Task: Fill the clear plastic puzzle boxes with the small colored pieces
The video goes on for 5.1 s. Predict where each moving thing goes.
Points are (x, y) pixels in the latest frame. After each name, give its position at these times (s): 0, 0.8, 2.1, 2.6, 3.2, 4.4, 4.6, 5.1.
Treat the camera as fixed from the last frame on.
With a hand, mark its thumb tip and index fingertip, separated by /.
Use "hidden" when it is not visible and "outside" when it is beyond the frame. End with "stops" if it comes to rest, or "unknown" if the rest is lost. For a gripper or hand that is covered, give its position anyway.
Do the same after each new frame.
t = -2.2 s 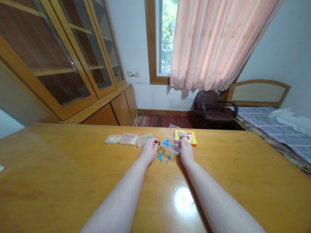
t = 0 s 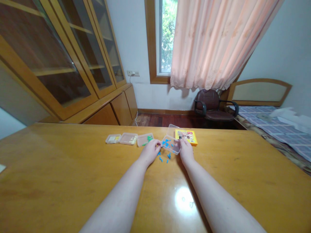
left hand: (160, 146)/(161, 146) (158, 144)/(159, 144) (159, 145)/(160, 145) (159, 145)/(160, 145) (158, 147)/(160, 147) (159, 142)/(161, 141) (165, 150)/(167, 147) (166, 155)/(169, 155)

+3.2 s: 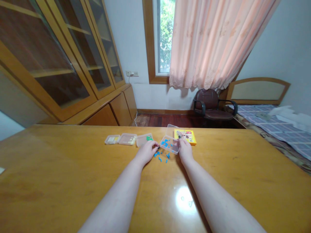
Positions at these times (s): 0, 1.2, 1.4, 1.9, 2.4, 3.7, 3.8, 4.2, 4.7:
left hand: (158, 147)/(159, 147) (158, 142)/(160, 141) (164, 150)/(166, 147) (165, 155)/(168, 155) (162, 151)/(162, 151) (160, 143)/(161, 143) (161, 144)/(162, 144) (157, 143)/(161, 142) (159, 148)/(162, 146)

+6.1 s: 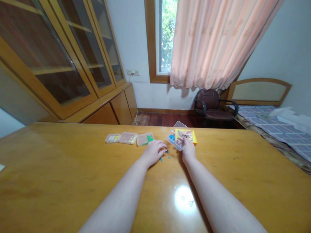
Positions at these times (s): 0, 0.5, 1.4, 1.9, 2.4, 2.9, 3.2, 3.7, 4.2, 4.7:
clear plastic hinged box with blue pieces: (176, 138) (173, 141) (173, 141) (169, 145) (173, 141) stops
left hand: (165, 150)/(167, 149) (166, 155)/(166, 152) (165, 153)/(164, 153) (159, 141)/(161, 139) (167, 151)/(165, 152) (168, 158)/(169, 157) (170, 161)/(173, 161) (173, 168)/(178, 158) (175, 167)/(178, 154) (171, 161)/(170, 147)
right hand: (184, 136)/(180, 137) (182, 138)/(179, 140) (182, 138)/(179, 139) (177, 139)/(175, 143) (183, 138)/(179, 139) (183, 138)/(180, 141) (183, 137)/(179, 141) (182, 138)/(178, 139) stops

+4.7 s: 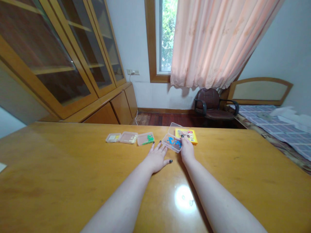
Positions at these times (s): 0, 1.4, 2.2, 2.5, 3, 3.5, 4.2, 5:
left hand: (171, 161)/(170, 147) (163, 151)/(161, 151) (160, 144)/(161, 143) (159, 157)/(160, 155) (157, 141)/(158, 142) (155, 140)/(156, 143) (159, 147)/(156, 152) (159, 149)/(157, 150)

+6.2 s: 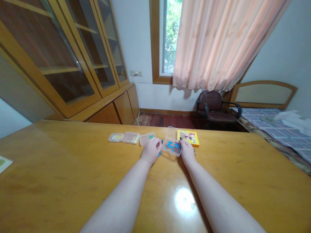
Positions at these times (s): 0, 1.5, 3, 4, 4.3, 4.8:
left hand: (160, 143)/(160, 147) (160, 148)/(161, 149) (159, 148)/(155, 145) (158, 149)/(156, 151) (158, 148)/(156, 150) (160, 147)/(158, 149)

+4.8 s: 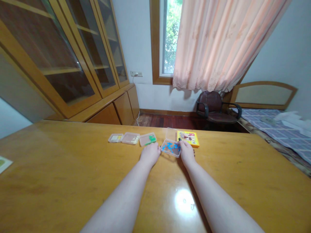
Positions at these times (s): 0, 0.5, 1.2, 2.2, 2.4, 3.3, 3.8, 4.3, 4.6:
small blue puzzle pieces: hidden hidden (158, 156) (158, 149) (158, 149) (158, 148) hidden hidden hidden
left hand: (160, 147)/(157, 150) (161, 148)/(158, 151) (158, 145)/(157, 147) (159, 149)/(151, 150) (155, 151)/(152, 152) (155, 140)/(156, 142) (158, 145)/(156, 144) (160, 150)/(158, 151) (159, 148)/(156, 151)

